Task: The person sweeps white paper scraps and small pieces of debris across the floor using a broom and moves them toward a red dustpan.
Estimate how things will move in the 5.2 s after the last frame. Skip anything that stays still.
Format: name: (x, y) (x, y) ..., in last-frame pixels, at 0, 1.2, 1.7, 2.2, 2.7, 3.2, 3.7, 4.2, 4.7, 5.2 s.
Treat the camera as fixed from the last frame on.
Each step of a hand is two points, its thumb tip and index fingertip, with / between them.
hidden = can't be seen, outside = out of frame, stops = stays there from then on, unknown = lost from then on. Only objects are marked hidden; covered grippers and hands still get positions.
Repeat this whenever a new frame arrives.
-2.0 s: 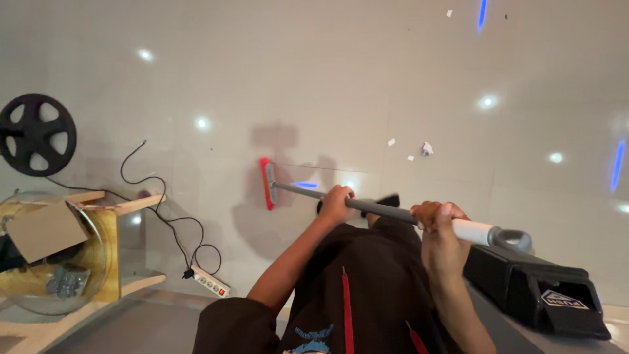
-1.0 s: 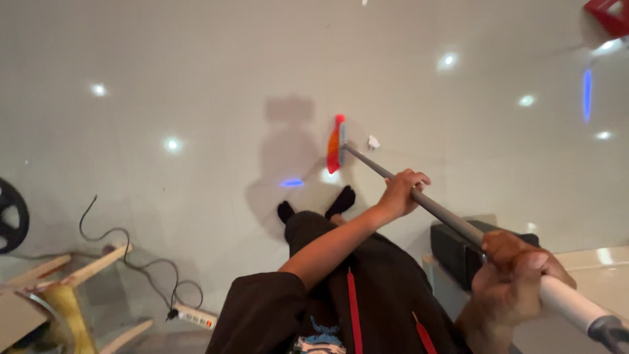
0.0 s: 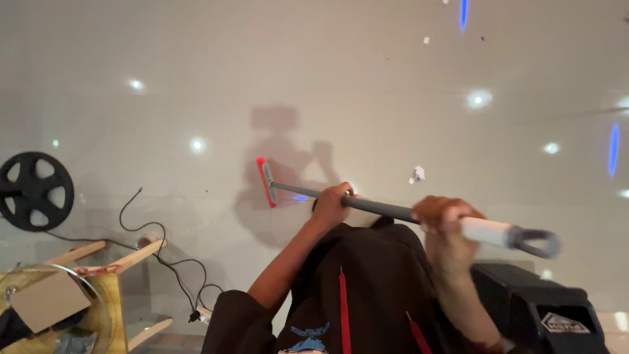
broom with red head and gray handle: (364, 205) (496, 164) (496, 170) (358, 130) (340, 126) (418, 95) (485, 83) (427, 50) (320, 14) outside
left hand: (359, 195)/(350, 196) (484, 168)/(477, 170) (500, 173)/(484, 172) (359, 141)/(345, 142) (347, 139)/(339, 140) (421, 114)/(418, 114) (482, 108)/(476, 112) (439, 83)/(428, 81) (326, 45)/(316, 47) (400, 35)/(394, 37)
right hand: (454, 211)/(444, 229) outside/(619, 217) outside (447, 111)/(438, 135) (411, 85)/(393, 110) (536, 55)/(507, 97) outside/(576, 91) (600, 38)/(563, 59) outside outside

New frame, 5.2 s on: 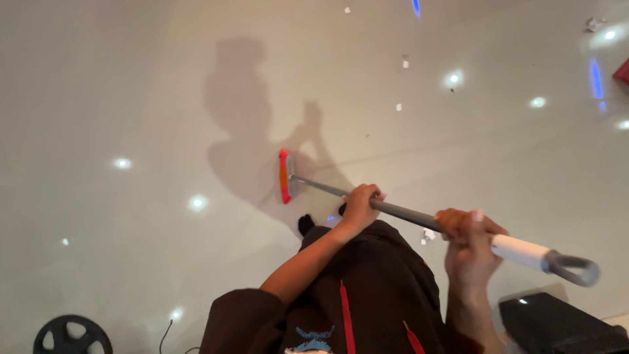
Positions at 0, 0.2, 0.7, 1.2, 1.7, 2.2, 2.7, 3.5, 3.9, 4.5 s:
broom with red head and gray handle: (381, 206) (420, 197) (474, 185) (430, 187) (296, 160) (337, 111) (420, 97) (362, 72) (245, 46) (298, 26)
left hand: (383, 196)/(377, 199) (421, 188)/(414, 191) (473, 180)/(461, 184) (446, 182)/(423, 187) (307, 158)/(297, 161) (345, 121)/(343, 117) (420, 116)/(421, 115) (388, 95)/(370, 97) (276, 70)/(262, 76) (317, 53)/(311, 53)
right hand: (478, 212)/(464, 244) (534, 211)/(521, 245) (604, 207)/(568, 245) (554, 270)/(545, 272) (361, 143)/(355, 162) (408, 79)/(404, 109) (545, 63)/(513, 108) (450, 84)/(445, 96) outside/(281, 11) outside

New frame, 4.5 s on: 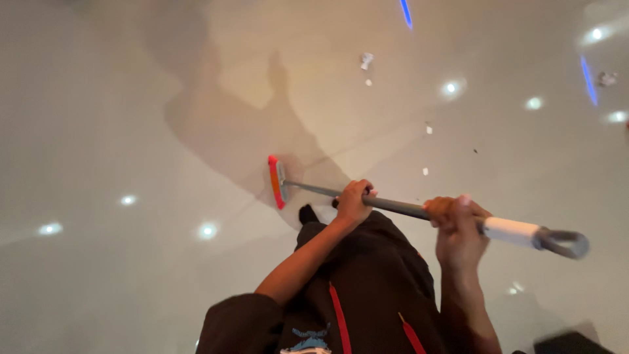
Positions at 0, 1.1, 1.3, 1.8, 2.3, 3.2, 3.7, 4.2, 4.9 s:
broom with red head and gray handle: (374, 202) (404, 172) (351, 166) (301, 139) (415, 105) (417, 90) (295, 42) (345, 14) outside
crumpled white paper: (366, 60) (366, 60) (366, 60) (366, 60) (366, 60) (366, 60) (366, 60) (366, 60) outside
small white paper scrap: (369, 83) (369, 83) (369, 83) (369, 83) (369, 83) (369, 83) (369, 83) (369, 83) (385, 81)
left hand: (377, 195)/(371, 194) (416, 180)/(410, 178) (363, 176)/(362, 173) (310, 142)/(305, 148) (414, 121)/(410, 122) (428, 119)/(421, 119) (312, 65)/(301, 71) (352, 43)/(347, 46) (438, 39)/(430, 44)
right hand: (466, 200)/(453, 231) (503, 231)/(477, 251) (459, 208)/(438, 221) (350, 105)/(349, 139) (527, 70)/(512, 115) (523, 72)/(508, 105) outside/(363, 14) outside outside

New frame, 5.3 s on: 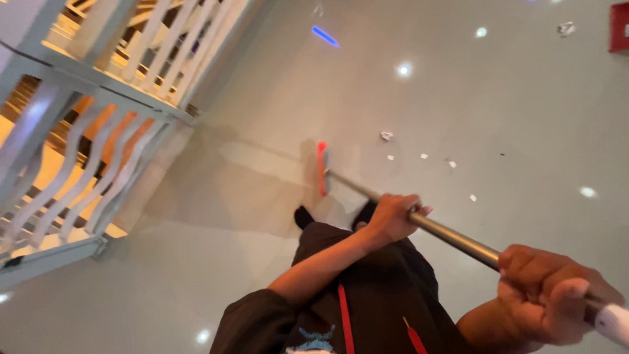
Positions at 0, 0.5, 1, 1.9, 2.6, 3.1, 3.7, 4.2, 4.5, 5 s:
broom with red head and gray handle: (419, 219) (300, 213) (365, 159) (409, 133) (274, 121) (317, 94) (382, 63) (326, 57) (265, 57) (302, 41)
left hand: (429, 207)/(414, 211) (307, 204)/(299, 213) (367, 158)/(365, 160) (421, 145)/(421, 135) (287, 128)/(280, 130) (323, 108)/(319, 109) (390, 88)/(388, 87) (348, 90)/(343, 91) (285, 85)/(282, 84) (317, 71)/(314, 72)
right hand: (574, 265)/(560, 292) (337, 184)/(337, 208) (447, 123)/(440, 159) (504, 148)/(490, 161) (324, 77)/(323, 97) (375, 42)/(366, 74) (479, 9)/(449, 53) (396, 14)/(385, 57) outside/(308, 34) outside/(348, 5)

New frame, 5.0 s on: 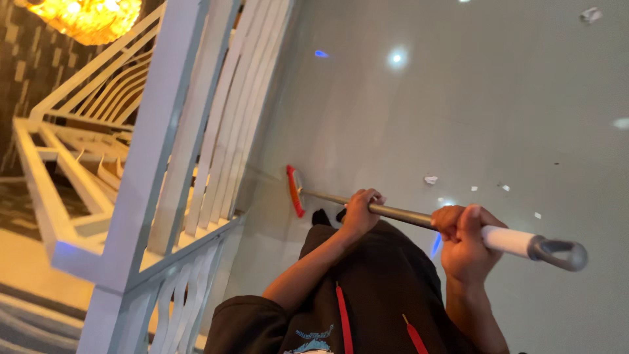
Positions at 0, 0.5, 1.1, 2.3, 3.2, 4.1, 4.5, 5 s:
broom with red head and gray handle: (381, 210) (437, 202) (352, 204) (428, 171) (356, 135) (419, 108) (389, 91) (440, 95)
left hand: (383, 199)/(379, 199) (441, 196)/(436, 196) (362, 200)/(357, 198) (429, 174)/(427, 175) (359, 148)/(351, 147) (412, 125)/(408, 125) (379, 104)/(376, 103) (433, 118)/(433, 119)
right hand: (479, 207)/(464, 237) (557, 234)/(525, 266) (446, 257)/(426, 269) (517, 191)/(500, 225) (444, 177)/(420, 189) (562, 123)/(508, 155) (487, 75)/(458, 104) (563, 82)/(510, 121)

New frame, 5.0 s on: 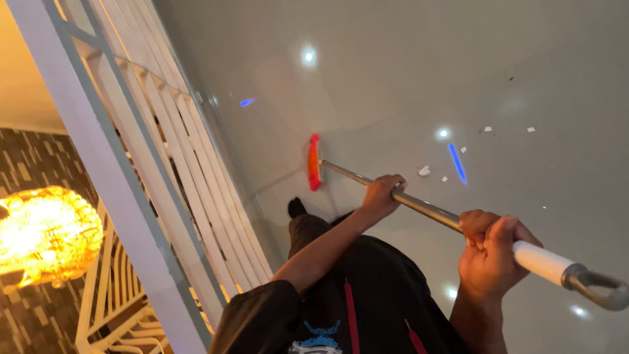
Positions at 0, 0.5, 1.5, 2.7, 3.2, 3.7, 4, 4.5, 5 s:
broom with red head and gray handle: (403, 198) (349, 214) (369, 147) (284, 147) (330, 123) (385, 102) (396, 103) (370, 157) (324, 223)
left hand: (404, 187)/(403, 184) (361, 205)/(361, 203) (376, 144)/(375, 145) (298, 159)/(296, 157) (344, 131)/(345, 133) (391, 110)/(390, 111) (400, 118)/(400, 116) (356, 188)/(364, 180) (311, 236)/(316, 228)
right hand: (513, 218)/(492, 250) (455, 263)/(443, 285) (446, 125)/(439, 165) (328, 136)/(324, 168) (385, 106)/(373, 142) (440, 80)/(424, 117) (471, 111)/(448, 134) (406, 208)/(383, 234) (304, 317)/(303, 310)

